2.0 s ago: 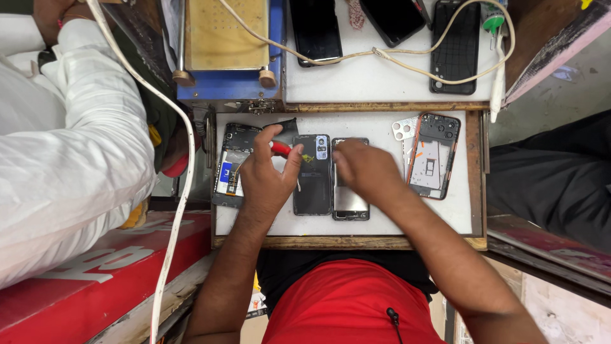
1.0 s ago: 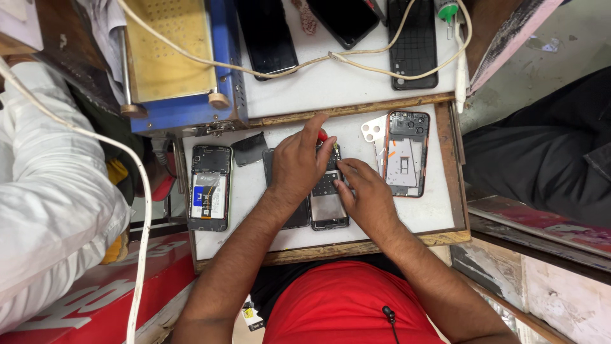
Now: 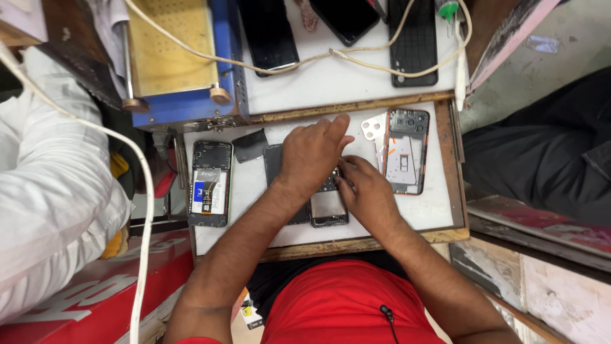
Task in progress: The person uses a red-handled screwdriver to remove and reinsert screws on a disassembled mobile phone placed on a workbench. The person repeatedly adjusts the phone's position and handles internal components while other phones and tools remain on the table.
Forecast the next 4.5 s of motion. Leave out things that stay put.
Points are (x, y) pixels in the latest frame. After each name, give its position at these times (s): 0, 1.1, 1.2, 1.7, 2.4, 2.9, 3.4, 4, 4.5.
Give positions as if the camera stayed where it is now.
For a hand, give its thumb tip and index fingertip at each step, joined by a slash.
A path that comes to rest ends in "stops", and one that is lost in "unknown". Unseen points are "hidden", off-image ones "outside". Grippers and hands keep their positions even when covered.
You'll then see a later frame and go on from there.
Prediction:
red-handled screwdriver: hidden hidden hidden hidden (287, 150) (306, 144) (309, 144) hidden hidden
left hand: (345, 145)/(348, 125) (339, 145)/(340, 133) (341, 144)/(339, 133) (341, 144)/(336, 126) (300, 152)/(285, 134) (318, 146)/(306, 127) (320, 147)/(310, 124) (327, 150)/(323, 132) (331, 148)/(331, 130)
right hand: (339, 181)/(338, 162) (343, 155)/(347, 147) (343, 156)/(346, 148) (342, 154)/(346, 145) (345, 152)/(344, 149) (337, 149)/(340, 139) (292, 220)/(291, 208) (312, 211)/(307, 204) (319, 208)/(311, 200)

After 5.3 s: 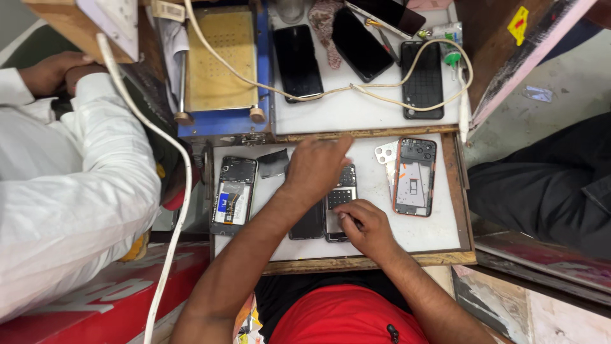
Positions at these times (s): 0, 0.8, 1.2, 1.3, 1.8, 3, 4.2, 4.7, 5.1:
red-handled screwdriver: hidden (308, 172) (278, 188) (278, 184) (344, 165) hidden hidden hidden hidden
left hand: (343, 163)/(347, 145) (318, 174)/(307, 159) (285, 188)/(270, 174) (287, 183)/(272, 168) (352, 169)/(347, 143) (367, 178)/(376, 161) (360, 167)/(366, 154) (366, 177)/(366, 164) (359, 171)/(359, 157)
right hand: (344, 215)/(338, 210) (347, 198)/(345, 186) (311, 202)/(308, 194) (316, 206)/(308, 196) (340, 232)/(331, 219) (342, 233)/(336, 222) (492, 259)/(488, 248) (410, 200)/(407, 191) (361, 180)/(365, 174)

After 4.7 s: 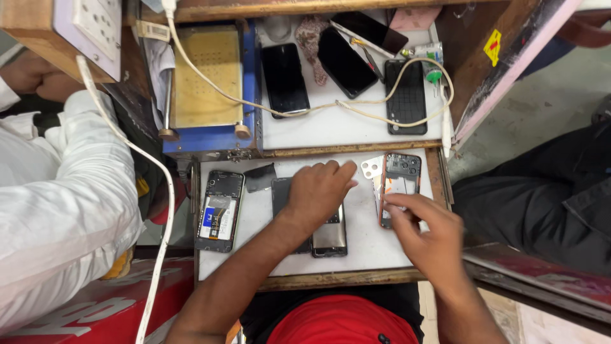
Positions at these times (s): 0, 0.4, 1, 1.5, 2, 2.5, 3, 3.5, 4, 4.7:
red-handled screwdriver: hidden hidden (272, 186) (263, 191) (309, 189) (332, 187) hidden hidden hidden hidden
left hand: (350, 187)/(349, 174) (344, 181)/(343, 167) (285, 186)/(268, 171) (276, 190)/(258, 176) (318, 191)/(307, 172) (335, 192)/(338, 175) (353, 187)/(347, 179) (352, 190)/(354, 172) (349, 191)/(352, 175) (351, 189)/(346, 172)
right hand: (393, 209)/(390, 200) (347, 189)/(351, 183) (339, 186)/(347, 184) (316, 200)/(322, 194) (339, 213)/(341, 207) (341, 227)/(343, 210) (342, 225)/(344, 209) (344, 223)/(344, 209) (345, 223)/(343, 208) (348, 203)/(351, 196)

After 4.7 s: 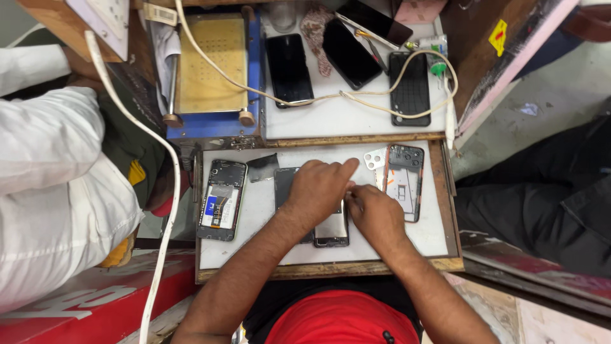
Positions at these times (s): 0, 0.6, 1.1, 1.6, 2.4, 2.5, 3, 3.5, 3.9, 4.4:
red-handled screwdriver: hidden (289, 190) (291, 218) (285, 220) (267, 205) (267, 202) (301, 207) (307, 219) hidden hidden
opened phone with exposed silver battery bay: (331, 207) (331, 209) (331, 208) (326, 208) (329, 201) (330, 200) (330, 191) stops
left hand: (353, 184)/(349, 166) (300, 192)/(284, 174) (304, 218)/(284, 190) (295, 222)/(274, 193) (281, 203)/(264, 181) (277, 200)/(268, 178) (315, 216)/(305, 191) (319, 224)/(307, 203) (324, 231)/(325, 219) (324, 231)/(319, 222)
right hand: (349, 199)/(352, 192) (351, 195)/(348, 188) (350, 193)/(351, 183) (304, 202)/(305, 193) (328, 248)/(329, 222) (329, 245)/(331, 219) (351, 226)/(350, 213) (352, 230)/(343, 218) stops

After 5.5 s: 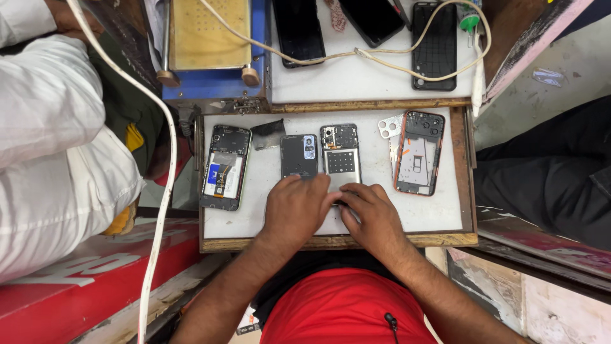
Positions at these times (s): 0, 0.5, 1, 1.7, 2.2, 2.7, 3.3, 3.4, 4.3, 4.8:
red-handled screwdriver: hidden hidden (305, 192) (266, 199) (271, 197) (308, 197) (310, 196) (308, 195) hidden hidden
left hand: (335, 199)/(330, 186) (335, 197)/(332, 186) (316, 189)/(301, 173) (277, 196)/(256, 178) (282, 196)/(261, 176) (315, 198)/(305, 175) (316, 196)/(307, 180) (316, 196)/(306, 181) (323, 203)/(327, 189) (330, 207)/(338, 191)
right hand: (345, 212)/(340, 194) (343, 209)/(341, 194) (338, 211)/(335, 204) (330, 207)/(330, 198) (345, 200)/(336, 187) (335, 209)/(337, 186) (334, 206)/(336, 183) (334, 206)/(336, 183) (336, 206)/(338, 183) (338, 207)/(338, 184)

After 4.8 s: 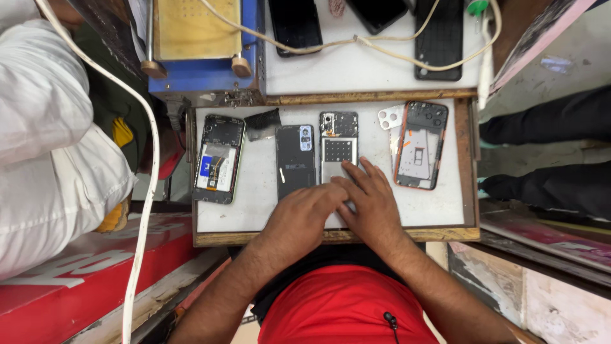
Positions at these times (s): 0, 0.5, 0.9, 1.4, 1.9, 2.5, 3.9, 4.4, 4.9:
left hand: (327, 202)/(336, 185) (325, 190)/(319, 178) (323, 197)/(331, 183) (327, 199)/(329, 187) (329, 197)/(336, 189) (317, 203)/(329, 192) (329, 200)/(332, 192) (334, 195)/(324, 183) (325, 197)/(325, 183)
right hand: (337, 201)/(337, 178) (336, 199)/(337, 175) (337, 199)/(338, 175) (337, 200)/(338, 176) (339, 200)/(338, 175) (353, 191)/(353, 160) (345, 206)/(338, 185) (343, 206)/(336, 185) (340, 206)/(335, 187)

